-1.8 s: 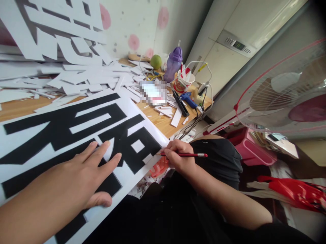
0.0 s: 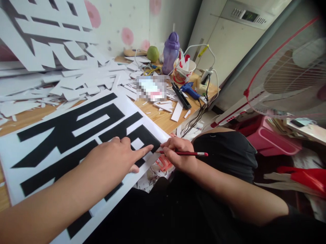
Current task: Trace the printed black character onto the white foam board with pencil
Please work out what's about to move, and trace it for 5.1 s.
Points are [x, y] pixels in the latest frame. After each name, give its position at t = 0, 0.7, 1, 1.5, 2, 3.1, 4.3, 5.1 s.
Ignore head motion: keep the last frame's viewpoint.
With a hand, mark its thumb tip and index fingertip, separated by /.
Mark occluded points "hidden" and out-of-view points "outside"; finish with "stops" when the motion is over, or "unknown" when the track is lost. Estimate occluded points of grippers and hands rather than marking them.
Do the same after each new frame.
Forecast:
red pencil: [182, 153] [183, 152] [185, 149] [186, 145] [182, 149] [171, 161] [171, 157] [171, 172]
left hand: [131, 163]/[146, 146] [133, 165]/[151, 146] [132, 165]/[151, 145] [132, 166]/[151, 146] [133, 165]/[145, 141] [136, 167]/[147, 142] [135, 166]/[147, 142] [128, 170]/[141, 145]
right hand: [163, 148]/[171, 157] [166, 147]/[174, 154] [166, 144]/[175, 152] [168, 141]/[177, 147] [162, 145]/[171, 152] [152, 155]/[158, 163] [153, 155]/[158, 163] [148, 169]/[158, 178]

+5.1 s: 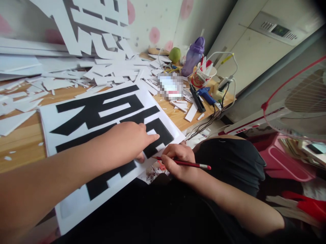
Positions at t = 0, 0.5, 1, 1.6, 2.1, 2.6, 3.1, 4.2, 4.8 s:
red pencil: [183, 163] [178, 166] [182, 164] [183, 162] [185, 161] [189, 157] [167, 144] [174, 153] [156, 155]
left hand: [139, 156]/[153, 137] [139, 155]/[154, 137] [139, 156]/[152, 137] [134, 154]/[151, 146] [121, 158]/[152, 149] [127, 153]/[149, 145] [128, 147]/[133, 145] [125, 145]/[135, 144] [125, 145]/[133, 144]
right hand: [161, 156]/[170, 167] [159, 157]/[165, 168] [163, 154]/[168, 165] [162, 154]/[170, 165] [167, 151]/[171, 162] [167, 148]/[174, 158] [148, 142]/[155, 148] [151, 149]/[159, 158] [134, 153]/[142, 158]

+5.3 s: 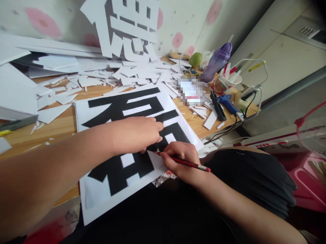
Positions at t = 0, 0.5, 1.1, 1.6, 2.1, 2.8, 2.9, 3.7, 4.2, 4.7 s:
red pencil: [182, 161] [187, 156] [185, 156] [190, 139] [192, 141] [196, 142] [196, 144] [200, 137] [199, 138] [193, 139]
left hand: [142, 145]/[154, 142] [142, 143]/[154, 142] [141, 143]/[154, 142] [140, 146]/[156, 142] [145, 154]/[162, 139] [144, 150]/[164, 147] [143, 149]/[163, 147] [145, 150]/[164, 147] [148, 151]/[165, 146] [148, 152]/[165, 146]
right hand: [163, 153]/[169, 164] [165, 151]/[171, 159] [166, 149]/[172, 157] [173, 134]/[178, 140] [175, 138]/[182, 144] [180, 139]/[185, 146] [178, 140]/[184, 146] [185, 132]/[189, 140] [185, 135]/[190, 141] [176, 133]/[180, 140]

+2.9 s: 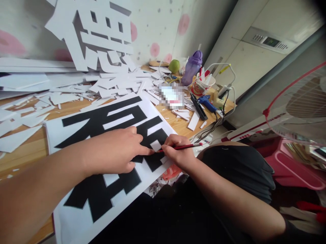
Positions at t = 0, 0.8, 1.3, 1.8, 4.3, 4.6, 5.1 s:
red pencil: [180, 148] [183, 141] [183, 142] [176, 144] [180, 143] [180, 142] [158, 164]
right hand: [163, 147]/[169, 152] [169, 138]/[174, 145] [169, 141]/[175, 146] [160, 141]/[165, 147] [162, 137]/[167, 142] [161, 138]/[167, 145] [138, 160]/[146, 168]

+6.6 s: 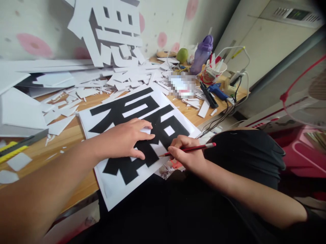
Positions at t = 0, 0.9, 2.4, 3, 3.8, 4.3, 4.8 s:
red pencil: [187, 150] [181, 168] [174, 162] [175, 160] [172, 168] [167, 169] [166, 172]
left hand: [143, 156]/[154, 139] [144, 162]/[153, 140] [142, 154]/[154, 139] [142, 157]/[154, 139] [133, 170]/[156, 140] stops
right hand: [168, 148]/[177, 157] [159, 163]/[167, 173] [153, 159]/[161, 168] [154, 158]/[162, 168] [150, 162]/[160, 173] [146, 166]/[155, 175] [144, 168]/[154, 178]

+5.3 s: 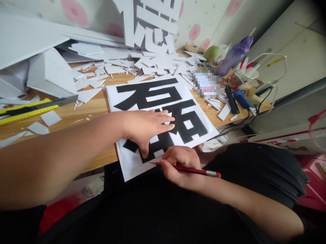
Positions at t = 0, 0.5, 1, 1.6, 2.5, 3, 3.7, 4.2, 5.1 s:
red pencil: [185, 169] [174, 175] [178, 174] [186, 169] [169, 154] [168, 158] [172, 161] [166, 149] [163, 156]
left hand: [144, 156]/[173, 127] [142, 158]/[173, 128] [142, 159]/[173, 127] [142, 158]/[173, 128] [143, 143]/[172, 130] [142, 142]/[173, 131] [141, 145]/[172, 131] [142, 143]/[172, 131] [142, 140]/[172, 133]
right hand: [160, 160]/[171, 172] [150, 167]/[163, 177] [155, 164]/[167, 175] [163, 157]/[174, 171] [147, 149]/[154, 157] [146, 151]/[152, 161] [149, 157]/[160, 167] [145, 145]/[152, 156] [140, 152]/[148, 162]

